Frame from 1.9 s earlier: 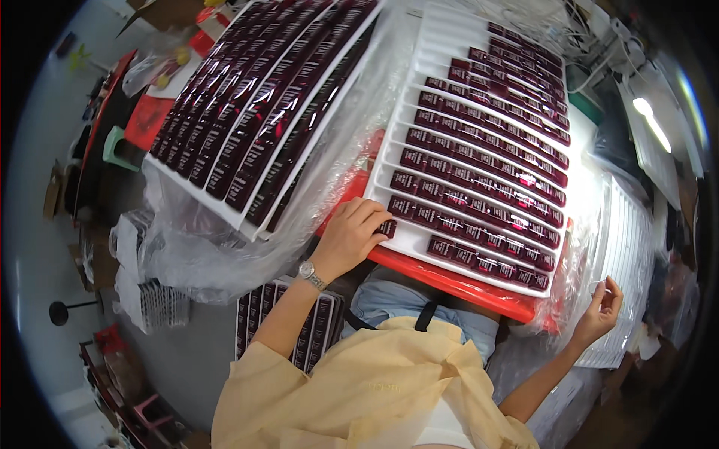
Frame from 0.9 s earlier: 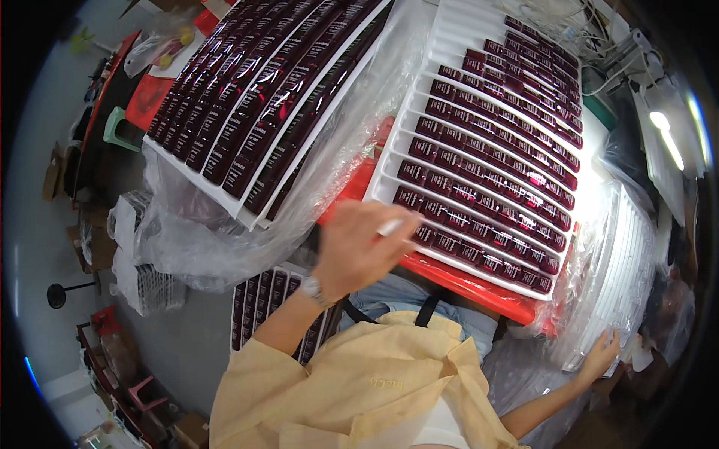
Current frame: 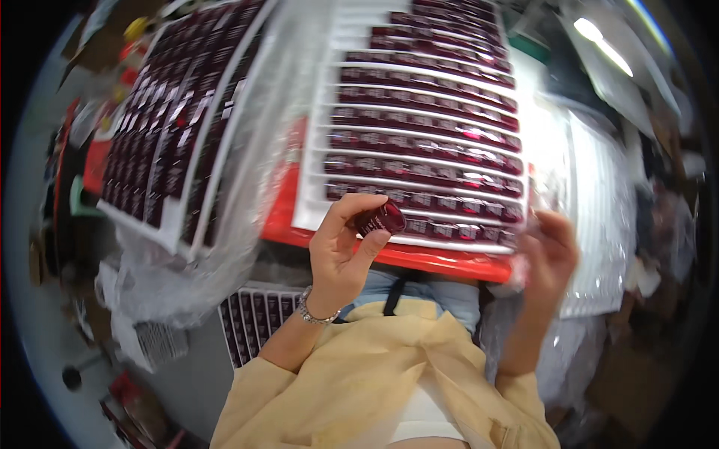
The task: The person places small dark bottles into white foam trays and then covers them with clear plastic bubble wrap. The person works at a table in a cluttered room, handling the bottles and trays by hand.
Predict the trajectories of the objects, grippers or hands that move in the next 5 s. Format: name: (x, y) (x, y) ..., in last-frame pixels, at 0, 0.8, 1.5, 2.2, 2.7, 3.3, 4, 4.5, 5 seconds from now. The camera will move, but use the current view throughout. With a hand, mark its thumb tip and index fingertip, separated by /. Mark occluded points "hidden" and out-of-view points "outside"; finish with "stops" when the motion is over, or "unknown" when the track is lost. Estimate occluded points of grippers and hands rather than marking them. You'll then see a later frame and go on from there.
white tray of dark bottles: (174, 116) (174, 116) (174, 116) (191, 115) (185, 118) (183, 116) (276, 83) (424, 137) (426, 156)
small dark red bottle: (380, 219) (338, 216) (328, 212) (328, 212) (328, 212) (328, 212) (328, 212) hidden hidden
left hand: (386, 233)/(376, 195) (338, 221)/(331, 201) (245, 273)/(204, 245) (107, 172)/(110, 172) (100, 165)/(98, 168) (101, 170)/(99, 173) (124, 54)/(132, 47) (350, 29)/(317, 20) (344, 67)/(335, 62)
right hand: (530, 237)/(541, 210) (516, 218)/(528, 197) (528, 194)/(536, 182) outside outside outside/(274, 2) (518, 47)/(503, 35) (545, 221)/(538, 219) (515, 251)/(520, 242)

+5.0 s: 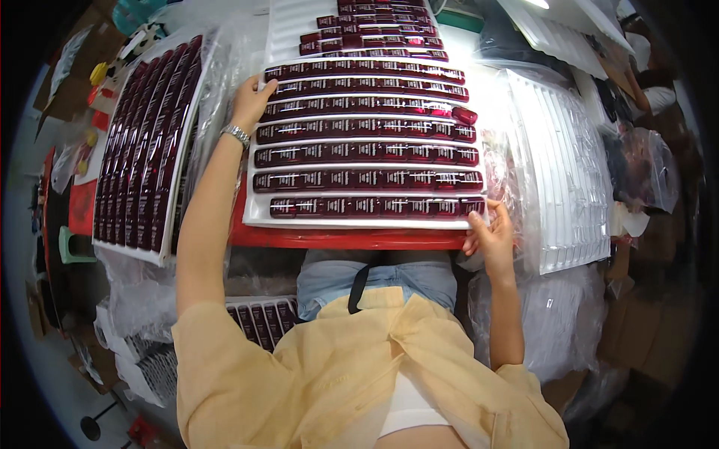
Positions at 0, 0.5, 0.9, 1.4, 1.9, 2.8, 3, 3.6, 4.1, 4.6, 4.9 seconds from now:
clear plastic wrap: (500, 185) (500, 185) (500, 185) (492, 189) (518, 208) (492, 150) stops
small dark red bottle: (464, 114) (464, 114) (464, 114) (464, 114) (464, 114) (468, 157) (459, 149) (430, 124) (469, 168) (469, 161) (469, 158)
small dark red bottle: (465, 134) (465, 134) (465, 134) (465, 134) (465, 134) (465, 134) (459, 134) (449, 126) (487, 169) (482, 165) (480, 162)
small dark red bottle: (467, 156) (467, 156) (467, 156) (467, 156) (467, 156) (467, 156) (467, 156) (467, 156) (467, 157) (467, 158) (492, 166)
left hand: (275, 81)/(268, 78) (259, 156)/(255, 149) (263, 156)/(246, 138) (475, 196)/(480, 183) (492, 199)/(501, 186) (472, 171)/(467, 148) (459, 141)/(454, 126) (454, 134)/(455, 130) (485, 191)/(490, 159) (454, 164)/(462, 148) (477, 180)/(484, 153)
right hand: (472, 213)/(477, 204) (468, 166)/(480, 144) (477, 182)/(484, 163) (499, 215)/(501, 210) (522, 232)/(522, 221) (487, 159)/(511, 132) (567, 182)/(579, 174) (566, 192)/(567, 184) (488, 158)/(496, 142) (555, 230)/(566, 224) (559, 181)/(559, 194)

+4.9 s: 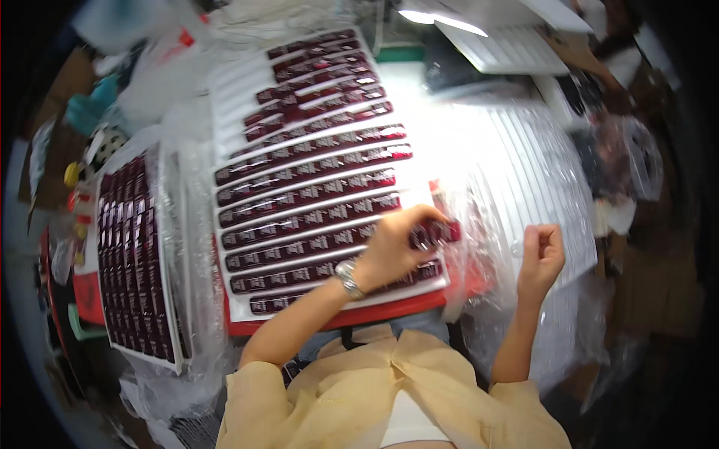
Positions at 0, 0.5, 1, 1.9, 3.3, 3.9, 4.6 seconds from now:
small dark red bottle: (420, 236) (231, 139) hidden hidden hidden hidden hidden
small dark red bottle: (435, 232) hidden hidden (235, 145) hidden hidden hidden
small dark red bottle: (448, 232) (246, 128) (238, 128) (236, 127) (236, 127) hidden hidden
small dark red bottle: (427, 246) (427, 246) (427, 246) (427, 246) (427, 246) (427, 246) (407, 254)
small dark red bottle: (429, 269) (429, 269) (429, 269) (429, 269) (429, 269) (429, 269) (435, 247)
left hand: (436, 247)/(438, 221) (254, 140)/(242, 128) (241, 147)/(238, 125) (232, 142)/(224, 150) (299, 124)/(295, 110) (347, 149)/(340, 125) (436, 262)/(437, 235)
right hand: (523, 226)/(525, 239) (466, 202)/(460, 200) (452, 220)/(450, 224) (450, 218)/(447, 221) (449, 218)/(447, 221) (566, 241)/(574, 232) (496, 233)/(499, 219)

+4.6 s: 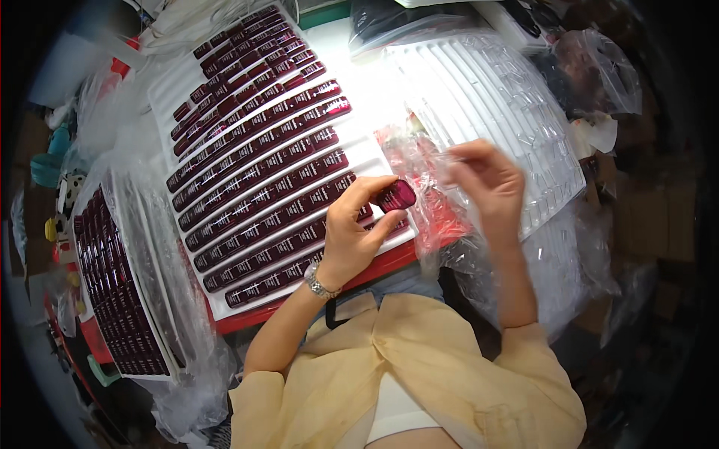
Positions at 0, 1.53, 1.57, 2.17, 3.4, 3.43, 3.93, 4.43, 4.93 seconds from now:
small dark red bottle: (364, 211) (162, 127) (161, 125) (167, 122) hidden hidden hidden hidden hidden
small dark red bottle: (394, 196) (169, 116) (169, 116) (182, 119) hidden hidden hidden hidden hidden
small dark red bottle: (339, 107) (339, 107) (339, 107) (339, 107) (339, 107) (339, 107) (363, 144) (337, 111) (315, 84)
small dark red bottle: (330, 89) (330, 89) (330, 89) (330, 89) (330, 89) (330, 89) (330, 89) (350, 108) (347, 79)
left hand: (399, 213)/(392, 182) (176, 119)/(170, 116) (170, 118)/(165, 117) (176, 122)/(170, 118) (344, 107)/(333, 91) (347, 110)/(337, 92) (385, 157)/(382, 137) (371, 111)/(365, 101) (347, 84)/(344, 71)
right hand: (456, 166)/(455, 150) (420, 152)/(410, 158) (421, 156)/(410, 163) (415, 163)/(408, 167) (465, 36)/(468, 29) (461, 35)/(462, 29) (349, 122)/(349, 99) (422, 32)/(429, 31) (490, 37)/(491, 36)

